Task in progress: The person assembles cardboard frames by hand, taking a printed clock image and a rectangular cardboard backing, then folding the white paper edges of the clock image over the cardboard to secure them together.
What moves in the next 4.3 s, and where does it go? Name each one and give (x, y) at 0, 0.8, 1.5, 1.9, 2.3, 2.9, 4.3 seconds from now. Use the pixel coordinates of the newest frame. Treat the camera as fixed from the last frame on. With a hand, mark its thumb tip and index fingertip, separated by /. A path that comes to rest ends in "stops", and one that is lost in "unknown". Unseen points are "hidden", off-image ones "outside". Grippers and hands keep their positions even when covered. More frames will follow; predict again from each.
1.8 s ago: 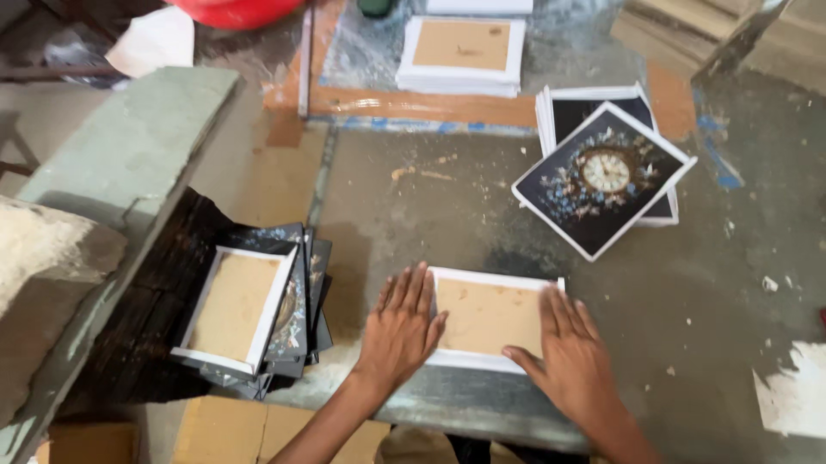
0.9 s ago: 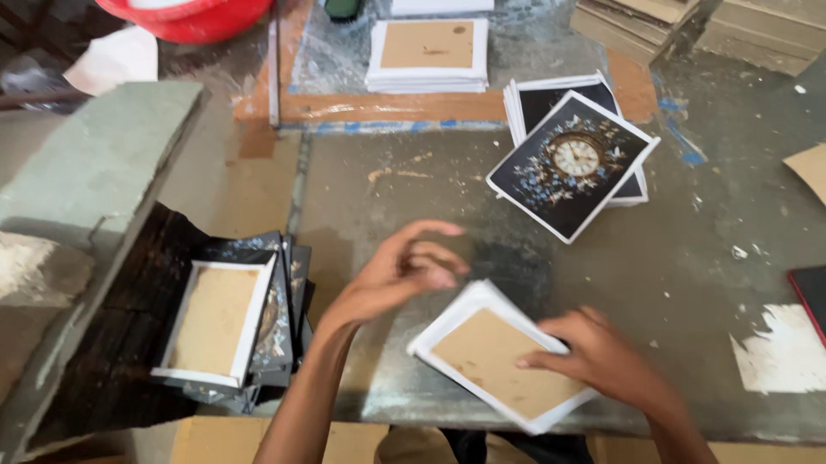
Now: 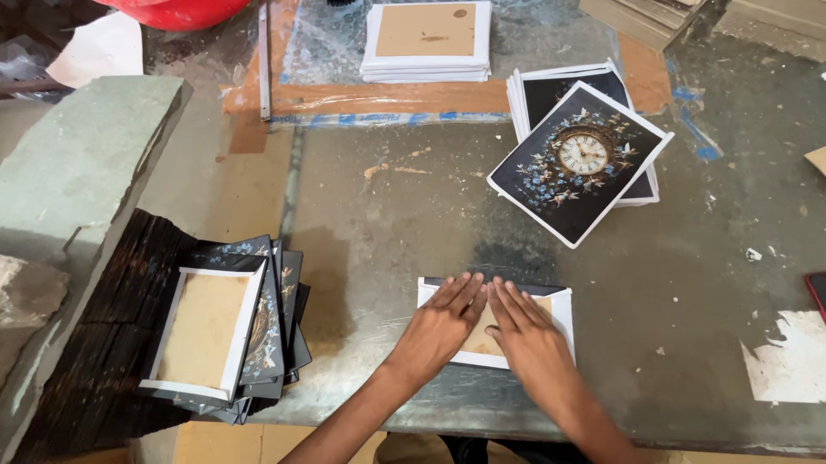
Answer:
clock-print covered cardboard panel: (496, 324) (493, 324) (475, 315) (481, 335) (479, 344) (478, 347) (474, 350)
left hand: (463, 319)/(478, 288) (519, 326)/(505, 282) (466, 276)/(429, 290) (449, 294)/(462, 303) (443, 263)/(461, 291) (456, 273)/(468, 282) (398, 179)/(438, 169)
right hand: (488, 331)/(494, 289) (508, 344)/(557, 287) (471, 355)/(553, 276) (525, 301)/(512, 289) (531, 276)/(511, 281) (518, 279)/(510, 279) (476, 377)/(491, 297)

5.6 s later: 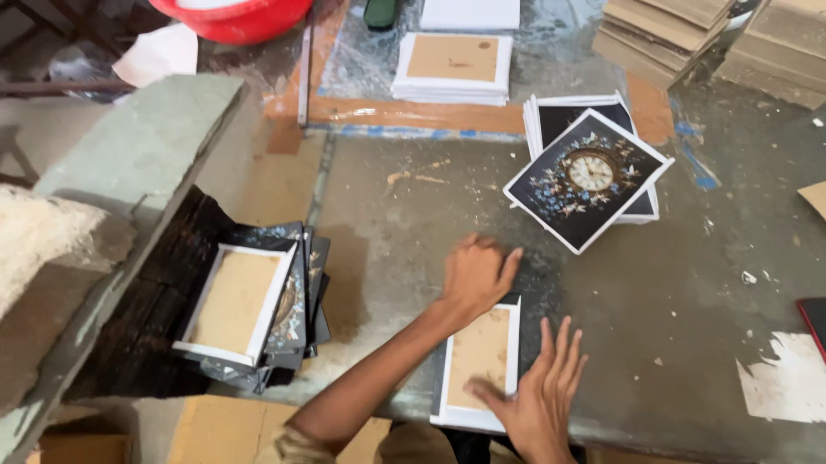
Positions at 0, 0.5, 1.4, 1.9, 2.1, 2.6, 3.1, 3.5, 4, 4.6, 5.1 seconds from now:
clock-print covered cardboard panel: (479, 360) (505, 304) (491, 366) (480, 358) (486, 356) (469, 363) (467, 367) (470, 364) (472, 366) (465, 359) (464, 376)
left hand: (526, 267)/(504, 271) (479, 267)/(483, 272) (450, 314)/(463, 301) (447, 293)/(461, 311) (452, 298)/(465, 303) (452, 304)/(461, 293) (468, 339)/(479, 305) (472, 316)/(478, 311) (507, 285)/(501, 249) (549, 293)/(537, 274) (509, 322)/(470, 315)
right hand: (469, 383)/(549, 322) (513, 368)/(595, 334) (532, 305)/(510, 321) (531, 300)/(513, 312) (528, 298)/(513, 308) (503, 323)/(500, 308) (478, 355)/(492, 297) (477, 356)/(488, 307) (473, 376)/(516, 305) (468, 366)/(533, 299) (452, 421)/(516, 347)

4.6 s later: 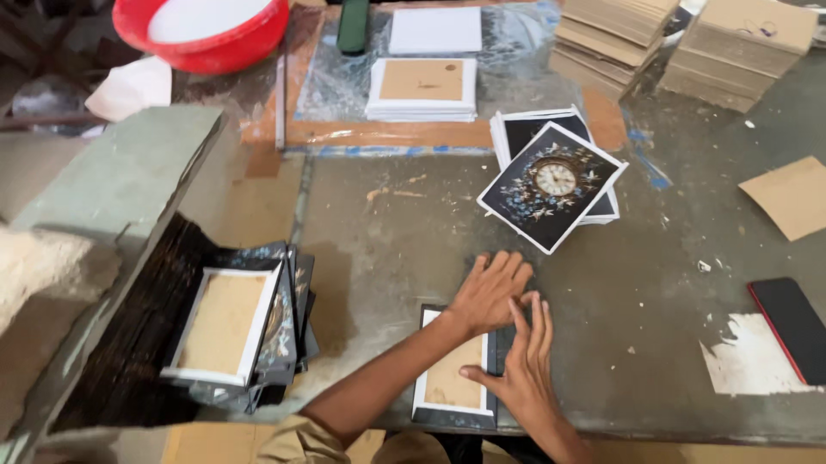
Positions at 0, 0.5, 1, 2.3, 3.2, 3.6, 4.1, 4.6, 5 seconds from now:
clock-print covered cardboard panel: (457, 365) (456, 382) (441, 386) (232, 331) stops
clock-print covered cardboard panel: (552, 187) (552, 187) (552, 187) (501, 388) (481, 341) (484, 339) (480, 339) (483, 339) (496, 291)
left hand: (533, 295)/(522, 277) (497, 325)/(459, 321) (468, 346)/(461, 335) (455, 368)/(476, 341) (455, 326)/(472, 299) (452, 327)/(472, 308) (486, 339)/(471, 293) (467, 295)/(441, 289) (453, 320)/(447, 332)
right hand: (460, 371)/(518, 302) (447, 427)/(505, 349) (459, 412)/(511, 363) (525, 378)/(526, 348) (485, 331)/(483, 297) (483, 338)/(485, 296) (498, 342)/(537, 288) (460, 369)/(521, 286) (524, 340)/(549, 313)

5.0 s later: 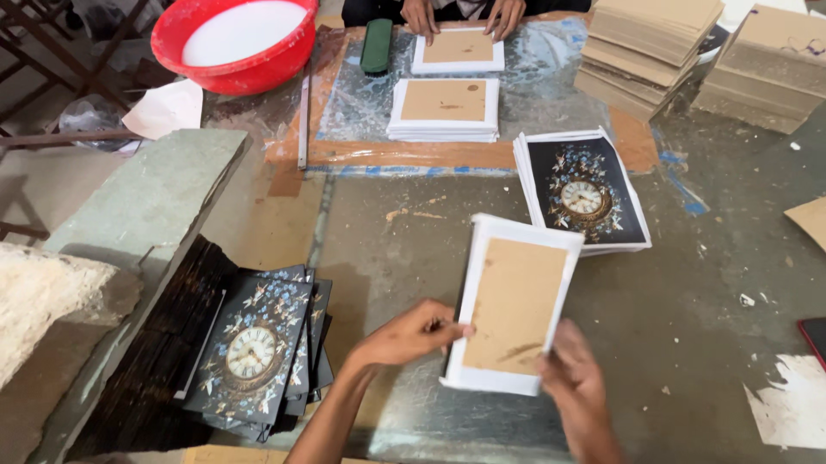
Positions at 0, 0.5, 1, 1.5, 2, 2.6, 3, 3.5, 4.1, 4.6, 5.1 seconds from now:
clock-print covered cardboard panel: (514, 307) (497, 391) (500, 353) (497, 348) (491, 353) (499, 353) (476, 340) (491, 378) (490, 374) (484, 398) (485, 394)
left hand: (469, 338)/(462, 349) (480, 378)/(510, 343) (460, 337)/(487, 311) (470, 345)/(487, 321) (480, 346)/(483, 327) (467, 334)/(450, 304) (464, 322)/(445, 335) (462, 293)/(472, 321) (478, 304)/(480, 302) (482, 357)/(491, 319) (483, 349)/(488, 335)
right hand: (544, 361)/(569, 332) (540, 378)/(533, 349) (533, 335)/(531, 318) (502, 347)/(501, 323) (506, 368)/(542, 315) (491, 378)/(551, 306) (515, 356)/(589, 302) (551, 314)/(527, 324) (519, 316)/(511, 314) (508, 351)/(509, 331) (492, 402)/(510, 330)

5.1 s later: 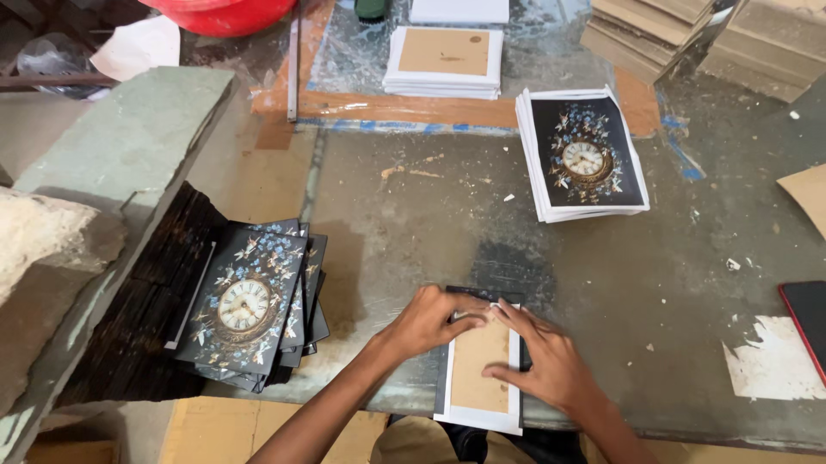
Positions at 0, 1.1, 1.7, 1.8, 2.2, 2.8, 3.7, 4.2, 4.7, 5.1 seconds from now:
clock-print covered cardboard panel: (480, 361) (483, 361) (471, 367) (494, 313) (495, 336) (482, 336) (484, 341) stops
left hand: (478, 318)/(483, 305) (554, 292)/(548, 271) (514, 304)/(503, 299) (467, 260)/(468, 265) (455, 344)/(462, 314) (453, 274)/(464, 286) (463, 285)/(469, 280) stops
right hand: (486, 369)/(505, 299) (483, 368)/(552, 290) (468, 387)/(548, 319) (500, 357)/(589, 316) (540, 287)/(520, 274) (529, 284)/(514, 292) (517, 290)/(508, 281) (526, 279)/(510, 288) (515, 283)/(507, 288) (514, 304)/(506, 288)

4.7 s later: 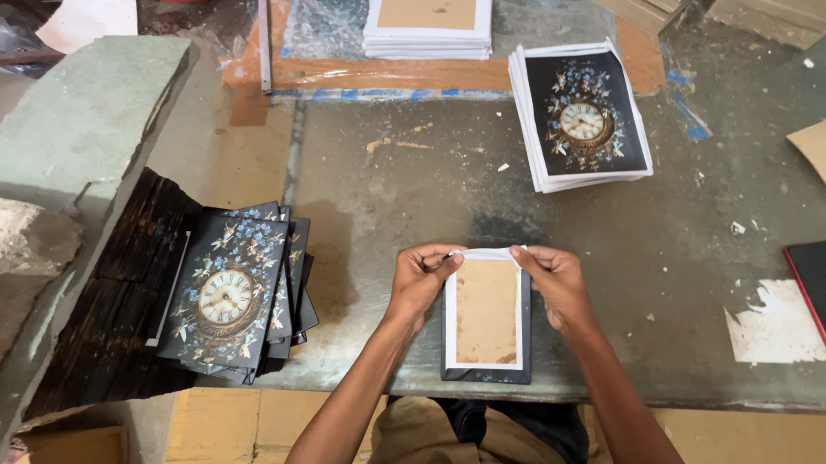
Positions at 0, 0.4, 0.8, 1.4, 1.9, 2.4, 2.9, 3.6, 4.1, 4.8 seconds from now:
clock-print covered cardboard panel: (487, 313) (481, 316) (475, 325) (477, 328) (470, 322) (472, 329) (475, 331) (288, 239) (221, 310) (221, 310)
clock-print covered cardboard panel: (583, 113) (583, 113) (583, 113) (583, 113) (583, 113) (583, 113) (583, 113) (583, 113) (579, 105) (644, 60)
left hand: (462, 257)/(467, 252) (458, 257)/(463, 252) (449, 282)/(465, 241) (467, 299)/(485, 276) (438, 165)/(449, 166) (533, 218)/(515, 217) (513, 236)/(498, 245) (233, 307)/(212, 269) (226, 325)/(216, 320) (514, 187)/(514, 178)
right hand: (517, 252)/(507, 257) (516, 274)/(507, 258) (507, 280)/(506, 270) (493, 321)/(494, 264) (489, 338)/(521, 263) (483, 332)/(540, 253) (475, 369)/(535, 280) (524, 296)/(568, 253) (535, 159)/(548, 157) (673, 92)/(685, 90)

